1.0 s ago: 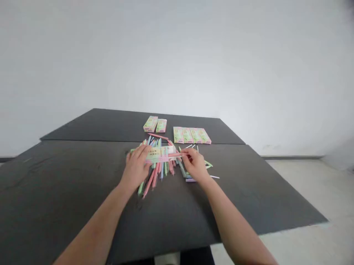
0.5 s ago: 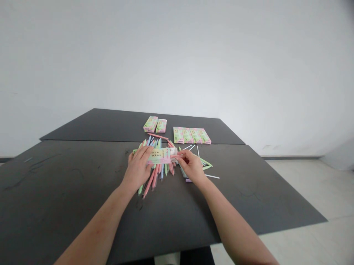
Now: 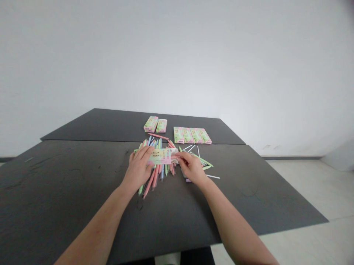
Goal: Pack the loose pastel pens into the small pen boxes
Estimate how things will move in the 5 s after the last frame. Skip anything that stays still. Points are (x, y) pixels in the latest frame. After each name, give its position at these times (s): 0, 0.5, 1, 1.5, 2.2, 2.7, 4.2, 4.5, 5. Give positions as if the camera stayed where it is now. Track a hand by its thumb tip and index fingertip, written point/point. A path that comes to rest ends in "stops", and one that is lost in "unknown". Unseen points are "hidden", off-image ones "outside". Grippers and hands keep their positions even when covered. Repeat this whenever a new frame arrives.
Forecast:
pink and green pen box: (157, 156) (158, 157) (157, 157) (158, 157) (152, 151) (151, 150) (150, 151) (152, 152) (154, 153)
pink pen: hidden hidden hidden hidden hidden (171, 161) (191, 143) (187, 145) (183, 150)
left hand: (150, 163)/(154, 148) (151, 163)/(156, 149) (150, 163)/(155, 149) (150, 163)/(155, 149) (146, 160)/(148, 145) (145, 159)/(147, 145) (145, 159)/(147, 145) (146, 160)/(148, 145) (148, 161)/(150, 146)
right hand: (179, 159)/(174, 156) (176, 161)/(172, 158) (179, 160)/(175, 157) (178, 163)/(171, 158) (177, 161)/(175, 161) (170, 168)/(176, 166) (209, 146)/(206, 146) unknown

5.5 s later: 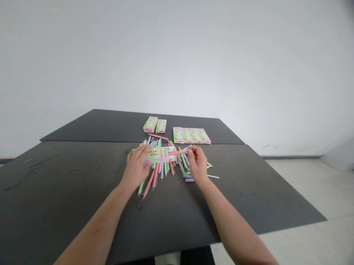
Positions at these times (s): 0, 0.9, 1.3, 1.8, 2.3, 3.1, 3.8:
right hand: (191, 152)/(188, 150) (181, 158)/(178, 154) (178, 158)/(174, 155) (175, 158)/(174, 156) (176, 159)/(173, 157) (177, 160)/(173, 157) (171, 170)/(175, 171)

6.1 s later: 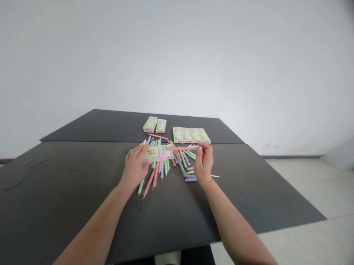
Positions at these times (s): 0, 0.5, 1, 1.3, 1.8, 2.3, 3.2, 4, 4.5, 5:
pink and green pen box: (153, 153) (154, 154) (154, 154) (154, 154) (156, 156) (157, 156) (157, 158) (158, 159) (157, 157) (153, 152)
pink pen: (183, 149) (182, 149) (182, 148) (178, 150) (174, 153) (174, 153) (173, 154) hidden hidden hidden
left hand: (148, 161)/(149, 147) (149, 161)/(150, 147) (149, 161)/(150, 147) (149, 161)/(151, 147) (150, 162)/(153, 148) (150, 162)/(154, 149) (150, 163)/(155, 150) (151, 164)/(156, 151) (150, 164)/(155, 150) (146, 160)/(148, 145)
right hand: (200, 150)/(199, 145) (197, 150)/(195, 146) (197, 150)/(195, 145) (191, 151)/(190, 148) (181, 155)/(179, 151) (181, 156)/(180, 154) (179, 157)/(176, 155) (177, 158)/(174, 158) (180, 156)/(176, 155) (186, 154)/(182, 153)

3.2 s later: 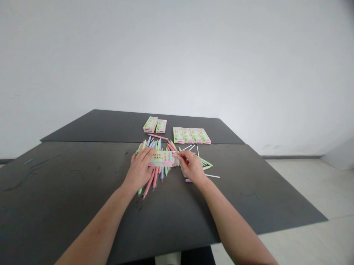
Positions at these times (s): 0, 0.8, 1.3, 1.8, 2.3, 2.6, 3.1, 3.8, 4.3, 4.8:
pink and green pen box: (158, 158) (159, 160) (158, 158) (153, 153) (153, 152) (153, 152) (154, 153) stops
pink pen: hidden hidden hidden (176, 152) (177, 152) (177, 152) (182, 144) (183, 150) stops
left hand: (151, 164)/(156, 151) (152, 164)/(157, 152) (151, 164)/(156, 150) (147, 160)/(149, 146) stops
right hand: (180, 158)/(177, 155) (178, 159)/(175, 158) (181, 157)/(177, 156) (187, 155)/(183, 153) (180, 157)/(182, 158) (182, 158)/(182, 159) (195, 150)/(192, 150) (200, 150)/(195, 150) stops

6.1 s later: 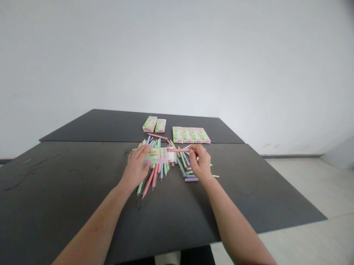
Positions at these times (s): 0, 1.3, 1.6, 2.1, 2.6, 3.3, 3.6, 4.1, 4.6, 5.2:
pink pen: (179, 150) (173, 154) (174, 155) (173, 157) (173, 158) (173, 156) (174, 157) (174, 156) (173, 156) hidden
left hand: (148, 162)/(152, 148) (148, 163)/(153, 149) (149, 163)/(154, 149) (149, 163)/(155, 151) (150, 164)/(155, 151) (151, 164)/(156, 151) stops
right hand: (192, 151)/(188, 151) (180, 157)/(176, 154) (181, 160)/(175, 155) (180, 162)/(172, 156) (179, 162)/(173, 159) (177, 158)/(174, 155) (175, 158)/(175, 156) (177, 158)/(178, 155) (177, 159)/(175, 156) (175, 159)/(175, 158)

